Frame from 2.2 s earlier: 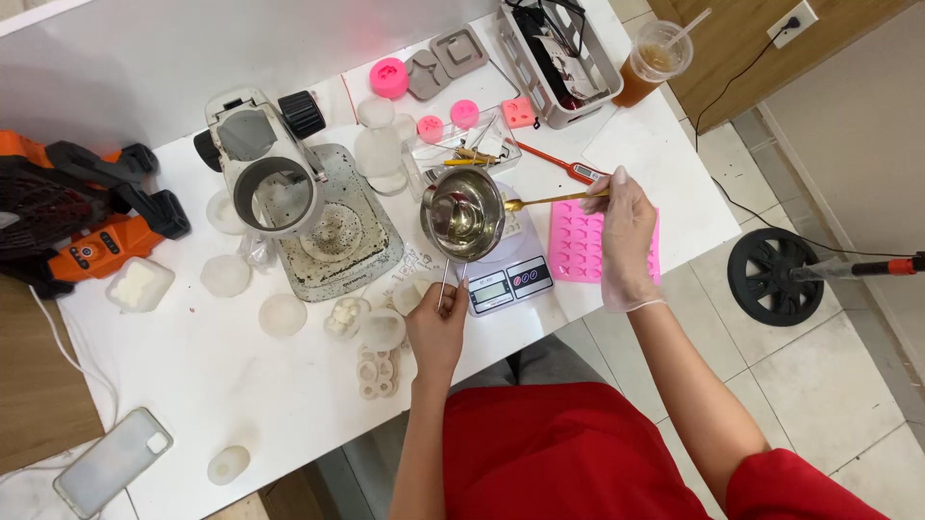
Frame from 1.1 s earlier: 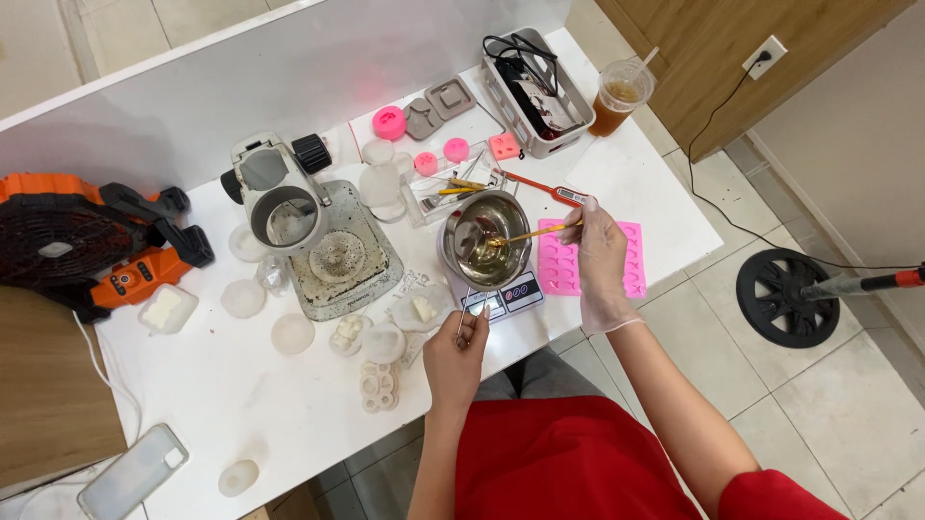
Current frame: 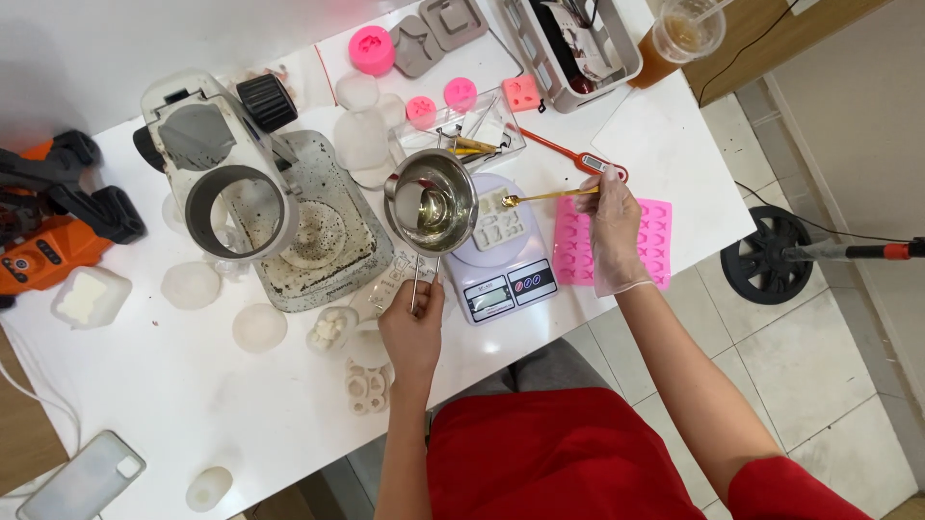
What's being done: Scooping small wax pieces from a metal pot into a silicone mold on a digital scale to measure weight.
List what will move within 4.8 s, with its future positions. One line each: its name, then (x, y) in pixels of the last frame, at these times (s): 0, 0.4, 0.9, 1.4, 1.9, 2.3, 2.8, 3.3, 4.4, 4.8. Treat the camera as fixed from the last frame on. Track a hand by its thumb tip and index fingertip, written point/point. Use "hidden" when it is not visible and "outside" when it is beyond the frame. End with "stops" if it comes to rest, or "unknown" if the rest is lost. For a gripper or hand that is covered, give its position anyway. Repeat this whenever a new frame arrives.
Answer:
small steel pot with wire handle: (431, 202) (434, 208) (432, 208) (432, 208) (433, 209) (433, 211) (431, 210) (427, 210) (438, 235) (502, 300)
long gold spoon: (552, 195) (549, 199) (549, 198) (547, 197) (546, 200) (541, 203) (539, 201) (533, 201) (537, 204) (534, 285)
left hand: (446, 291)/(447, 305) (439, 290)/(442, 305) (439, 289)/(439, 307) (438, 288)/(440, 305) (439, 289)/(439, 308) (439, 293)/(440, 309) (437, 292)/(439, 309) (433, 294)/(436, 309) (442, 316)/(446, 334) (502, 380)/(498, 402)
right hand: (613, 171)/(582, 190) (613, 173)/(585, 191) (612, 173)/(583, 192) (609, 175)/(580, 192) (598, 176)/(572, 197) (578, 190)/(560, 209) (563, 191)/(553, 208) (544, 197)/(540, 209) (609, 177)/(582, 200) (577, 274)/(570, 292)

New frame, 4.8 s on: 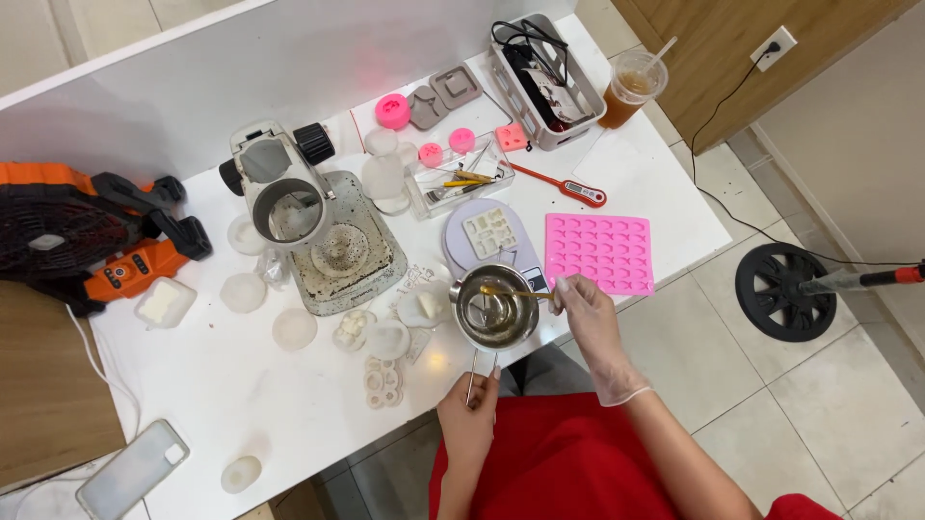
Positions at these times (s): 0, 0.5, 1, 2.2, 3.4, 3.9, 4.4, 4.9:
small steel pot with wire handle: (496, 306) (506, 317) (496, 307) (460, 258) (430, 250) (425, 247) stops
long gold spoon: (523, 293) (556, 308) (567, 287) (499, 254) (490, 241) (507, 222) (521, 220) (519, 220)
left hand: (497, 378)/(494, 398) (506, 390)/(500, 413) (503, 380)/(502, 403) (457, 331)/(459, 351) (439, 318)/(442, 332) (435, 314)/(437, 327) stops
right hand: (560, 282)/(555, 298) (566, 330)/(579, 322) (589, 303)/(589, 298) (542, 218)/(523, 241) (532, 204)/(516, 225) (555, 189)/(535, 208) (569, 190)/(548, 207) (565, 190)/(546, 209)

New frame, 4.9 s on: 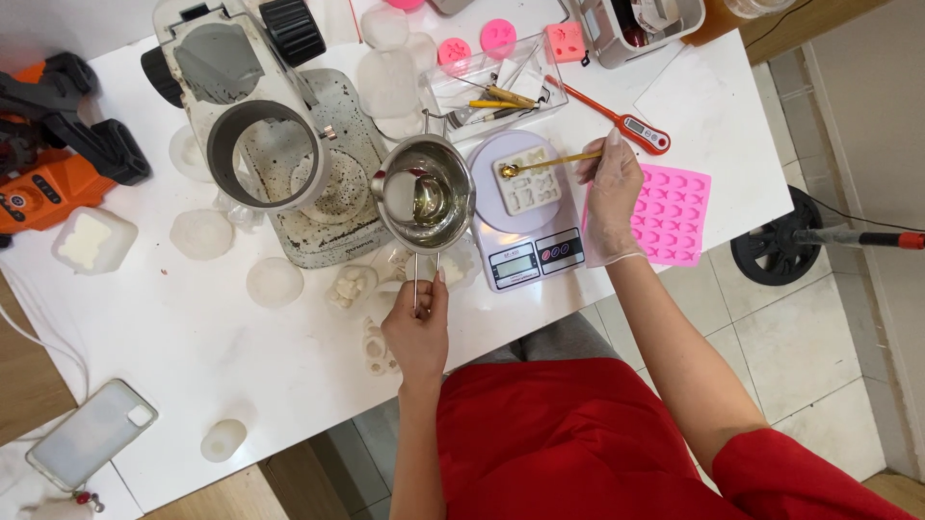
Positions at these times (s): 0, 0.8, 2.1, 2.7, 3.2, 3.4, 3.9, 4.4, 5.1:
small steel pot with wire handle: (425, 192) (424, 193) (426, 192) (428, 193) (427, 195) (429, 195) (429, 194) (459, 192) (476, 198)
long gold spoon: (552, 162) (548, 160) (534, 160) (524, 171) (524, 170) (531, 166) (547, 157) (539, 176) (522, 194)
left hand: (436, 279)/(440, 298) (436, 281)/(439, 298) (437, 279)/(439, 297) (438, 280)/(441, 298) (438, 281)/(441, 298) (439, 282)/(441, 299) (439, 282)/(442, 298) (459, 282)/(460, 299) (471, 290)/(472, 309)
right hand: (620, 131)/(588, 151) (615, 130)/(583, 150) (571, 132)/(550, 155) (539, 159)/(531, 174) (540, 158)/(533, 172) (556, 150)/(543, 170) (614, 127)/(581, 147) (619, 148)/(578, 167) (582, 162)/(552, 186)

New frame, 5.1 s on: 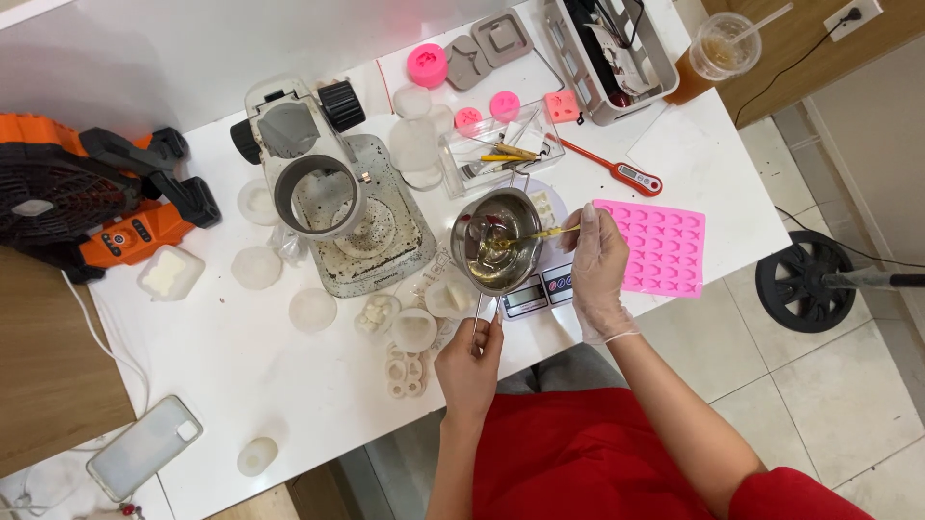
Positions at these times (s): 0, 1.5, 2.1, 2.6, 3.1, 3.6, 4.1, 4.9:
small steel pot with wire handle: (497, 240) (462, 226) (459, 229) stops
long gold spoon: (538, 235) (564, 211) (565, 212) (564, 209) (557, 207) (552, 206) (545, 209) (542, 209)
left hand: (495, 322)/(496, 340) (467, 303)/(471, 319) (468, 305)/(471, 323) stops
right hand: (589, 206)/(564, 227) (622, 184)/(596, 202) (622, 185)/(596, 203) (618, 182)/(594, 201) (611, 178)/(587, 198) (590, 180)/(570, 202) (574, 188)/(562, 209) (565, 190)/(556, 212)

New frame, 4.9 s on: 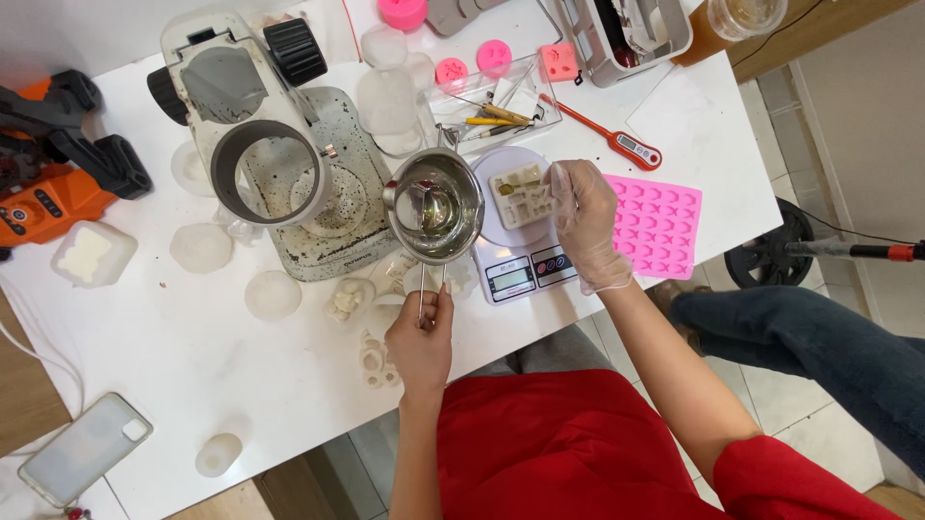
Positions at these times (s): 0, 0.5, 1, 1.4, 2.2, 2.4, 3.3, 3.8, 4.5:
right hand: (558, 161)/(546, 186) (550, 161)/(538, 182) (552, 163)/(541, 182) (550, 167)/(541, 187) (547, 164)/(540, 177) (544, 165)/(540, 178) (533, 159)/(530, 176) (531, 161)/(528, 179) (538, 159)/(535, 174)

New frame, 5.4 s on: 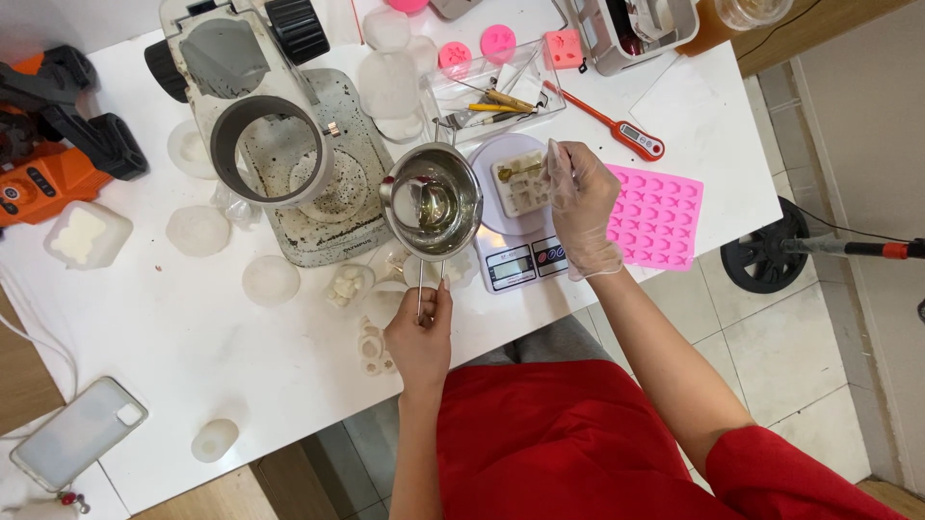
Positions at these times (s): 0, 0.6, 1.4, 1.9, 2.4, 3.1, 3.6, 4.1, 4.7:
small steel pot with wire handle: (432, 201) (433, 201) (434, 201) (436, 201) (435, 202) (447, 193) (510, 188) (538, 184) (545, 178)
long gold spoon: (530, 166) (530, 171) (519, 165) (528, 169) (526, 164) (553, 152) (571, 181) (586, 194) (601, 178)
left hand: (441, 289)/(445, 305) (443, 289)/(447, 305) (442, 288)/(446, 304) (444, 288)/(446, 306) (444, 289)/(447, 305) (452, 280)/(454, 300) (494, 285)/(489, 305) (510, 289)/(503, 309) (518, 282)/(504, 303)
right hand: (552, 140)/(543, 165) (550, 145)/(545, 169) (520, 148)/(520, 164) (540, 148)/(533, 158) (536, 143)/(530, 158) (630, 117)/(596, 141) (637, 150)/(599, 171) (675, 159)/(629, 182) (691, 146)/(640, 171)

